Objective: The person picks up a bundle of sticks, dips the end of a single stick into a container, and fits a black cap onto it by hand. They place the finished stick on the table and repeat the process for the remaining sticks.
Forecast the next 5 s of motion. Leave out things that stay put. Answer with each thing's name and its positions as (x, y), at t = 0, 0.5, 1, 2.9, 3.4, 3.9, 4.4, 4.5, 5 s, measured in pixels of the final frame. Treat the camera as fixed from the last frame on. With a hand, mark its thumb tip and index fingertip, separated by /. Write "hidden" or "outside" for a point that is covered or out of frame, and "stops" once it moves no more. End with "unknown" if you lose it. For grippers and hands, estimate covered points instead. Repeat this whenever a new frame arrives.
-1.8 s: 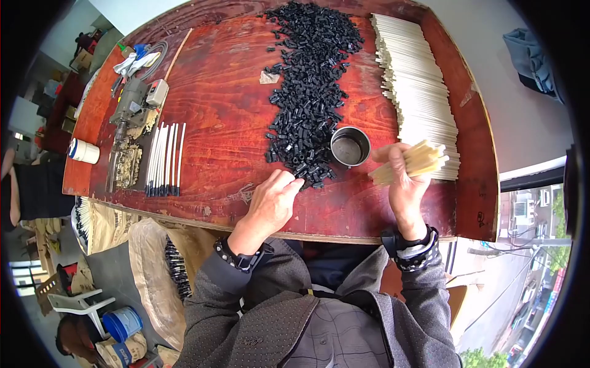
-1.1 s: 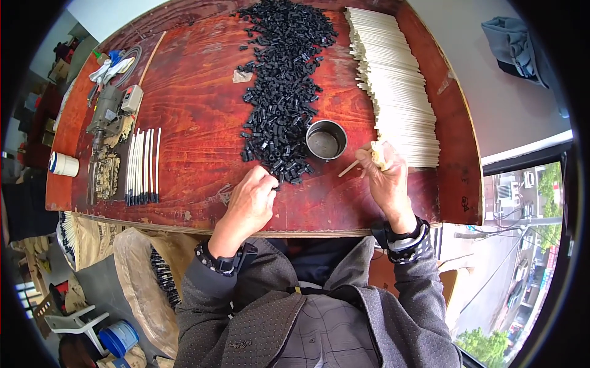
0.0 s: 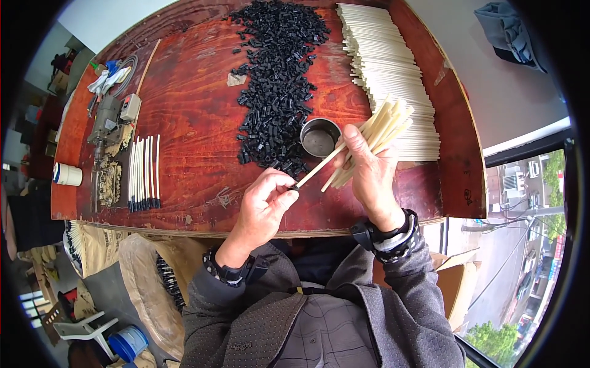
bundle of pale sticks: (376, 138) (372, 141) (376, 137) (375, 156) (379, 136) (388, 143) (381, 146) (400, 146) (376, 126)
pale stick: (337, 151) (258, 135) (162, 165) stops
pale stick: hidden (359, 157) (358, 145) (341, 156) (211, 152) (169, 164) stops
pale stick: hidden hidden hidden hidden hidden hidden (360, 155) (375, 143) (353, 124)
small black cap: (293, 188) (232, 185) (162, 203) stops
small black cap: hidden hidden hidden (288, 180) (224, 191) (173, 201) stops
left hand: (294, 193)/(292, 185) (233, 189)/(229, 184) (227, 184)/(231, 172) (282, 184)/(282, 177) (196, 194)/(194, 195) (238, 183)/(239, 173) (270, 180)/(274, 172) (270, 182)/(273, 175) (276, 184)/(275, 177)
right hand: (347, 129)/(344, 136) (347, 130)/(342, 137) (355, 119)/(354, 134) (342, 137)/(337, 142) (357, 127)/(355, 132) (369, 127)/(363, 133) (362, 136)/(367, 138) (374, 132)/(373, 136) (351, 112)/(353, 116)

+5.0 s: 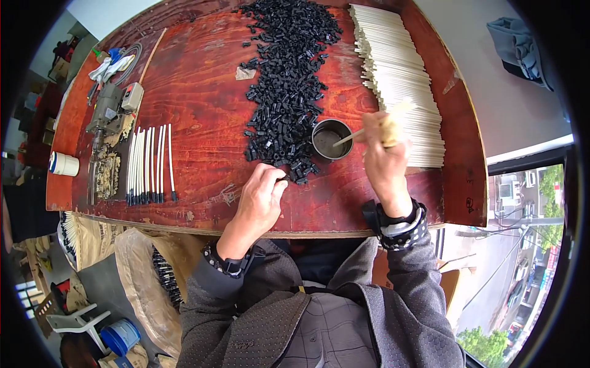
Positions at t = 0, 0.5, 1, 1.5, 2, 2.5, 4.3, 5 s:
bundle of pale sticks: (389, 132) (384, 141) (389, 139) (390, 140) (403, 143) (400, 137) hidden (401, 138)
pale stick: (369, 129) (351, 151) (260, 134) (161, 156) (158, 163) stops
small black cap: (281, 180) (302, 186) (239, 182) (194, 192) (163, 200) stops
left hand: (283, 182)/(282, 176) (300, 188)/(299, 183) (242, 186)/(240, 181) (176, 190)/(174, 187) (226, 179)/(225, 170) (232, 181)/(232, 170) stops
right hand: (366, 116)/(366, 119) (363, 124)/(353, 136) (357, 130)/(356, 139) (375, 127)/(367, 135) (399, 122)/(386, 127) (394, 118)/(381, 124) unknown

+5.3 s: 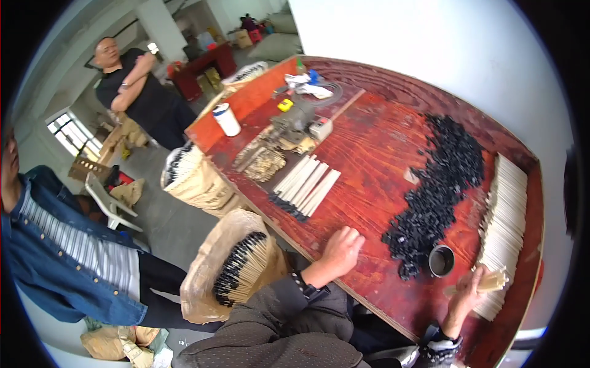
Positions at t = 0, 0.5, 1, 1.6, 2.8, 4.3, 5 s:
bundle of pale sticks: (481, 282) (481, 279) (477, 271) (474, 272) stops
left hand: (357, 245)/(361, 239) (378, 243)/(382, 229) (403, 264)/(408, 238) (402, 266)/(408, 242) (403, 269)/(410, 244) unknown
right hand: (481, 268)/(477, 266) (479, 262)/(475, 262) (476, 256)/(471, 257) stops

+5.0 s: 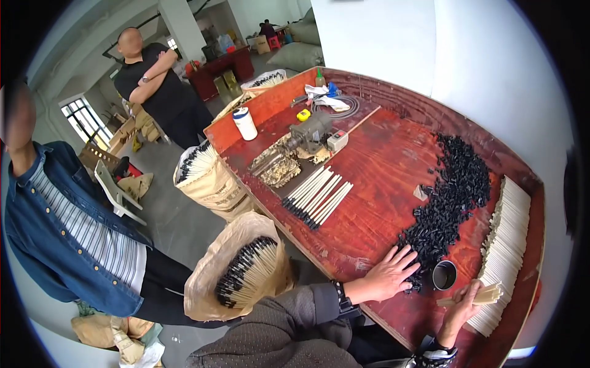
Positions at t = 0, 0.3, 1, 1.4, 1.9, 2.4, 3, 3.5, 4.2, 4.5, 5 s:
bundle of pale sticks: (477, 296) (478, 296) (475, 297) (479, 305) (473, 298) (473, 291) (489, 289) (481, 289) (457, 293) (468, 295) (479, 296)
pale stick: hidden hidden hidden hidden hidden (468, 289) (481, 280) (466, 280) (442, 285) (366, 215) (348, 208)
pale stick: hidden hidden hidden hidden hidden hidden hidden hidden (437, 302) (454, 295) (458, 295)
small black cap: hidden hidden hidden hidden hidden hidden hidden (402, 283) (407, 288) (343, 237) (327, 230)
right hand: (479, 280)/(473, 281) (480, 281)/(474, 281) (480, 284)/(467, 283) (482, 290)/(470, 291) (468, 290)/(465, 288) (468, 280)/(466, 281) (475, 273)/(477, 274) (472, 271)/(468, 277) (446, 278)/(440, 280) (467, 278)/(459, 279) (471, 281)/(464, 287)

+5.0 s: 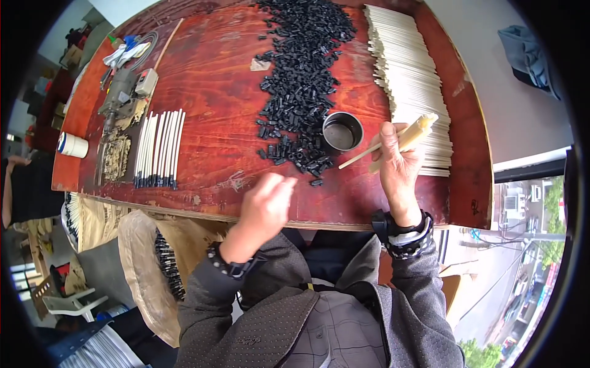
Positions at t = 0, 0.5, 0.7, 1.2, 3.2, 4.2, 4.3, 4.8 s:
bundle of pale sticks: (408, 138) (386, 119) (364, 114) (406, 138) (399, 158) (390, 159) (393, 159) (419, 151)
pale stick: (380, 145) (369, 125) (362, 119) (374, 139) (138, 143) stops
pale stick: hidden hidden hidden hidden hidden (365, 168) (352, 179) (352, 179)
small black cap: (316, 182) (319, 188) (308, 184) (271, 171) (133, 179) hidden hidden hidden
left hand: (290, 189)/(292, 181) (316, 191)/(317, 185) (311, 191)/(313, 186) (280, 171)/(283, 163) (230, 164)/(229, 155) (278, 176)/(280, 170) (281, 177)/(282, 172) (272, 174)/(272, 170)
right hand: (384, 125)/(380, 136) (367, 111)/(376, 114) (352, 111)/(362, 109) (383, 121)/(376, 130) (385, 138)/(373, 151) (375, 158)/(373, 158) (375, 160)/(372, 157) (381, 147)/(380, 147)

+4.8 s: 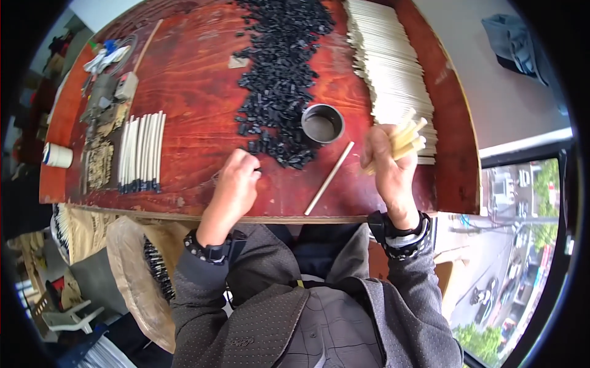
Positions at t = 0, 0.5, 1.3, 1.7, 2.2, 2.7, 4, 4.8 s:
bundle of pale sticks: (402, 143) (324, 168) (330, 157) (333, 155) (417, 155) (407, 117) (369, 135) (371, 145)
pale stick: (329, 178) (329, 178) (362, 188) (360, 183) (381, 176) (355, 146) (322, 141) (117, 158)
small black cap: (257, 170) (267, 175) (259, 175) (251, 173) (252, 174) (253, 176) (273, 178) (158, 187)
left hand: (256, 174)/(255, 170) (253, 173)/(253, 170) (247, 170)/(248, 166) (244, 172)/(245, 169) (272, 175)/(271, 172) (258, 178)/(257, 174) (281, 180)/(278, 174) (134, 180)/(130, 175)
right hand: (364, 140)/(363, 141) (309, 170)/(329, 160) (339, 165)/(342, 156) (342, 171)/(342, 168) (379, 167)/(371, 155) (375, 121)/(375, 116) (340, 129)/(334, 133) (367, 119)/(355, 143)

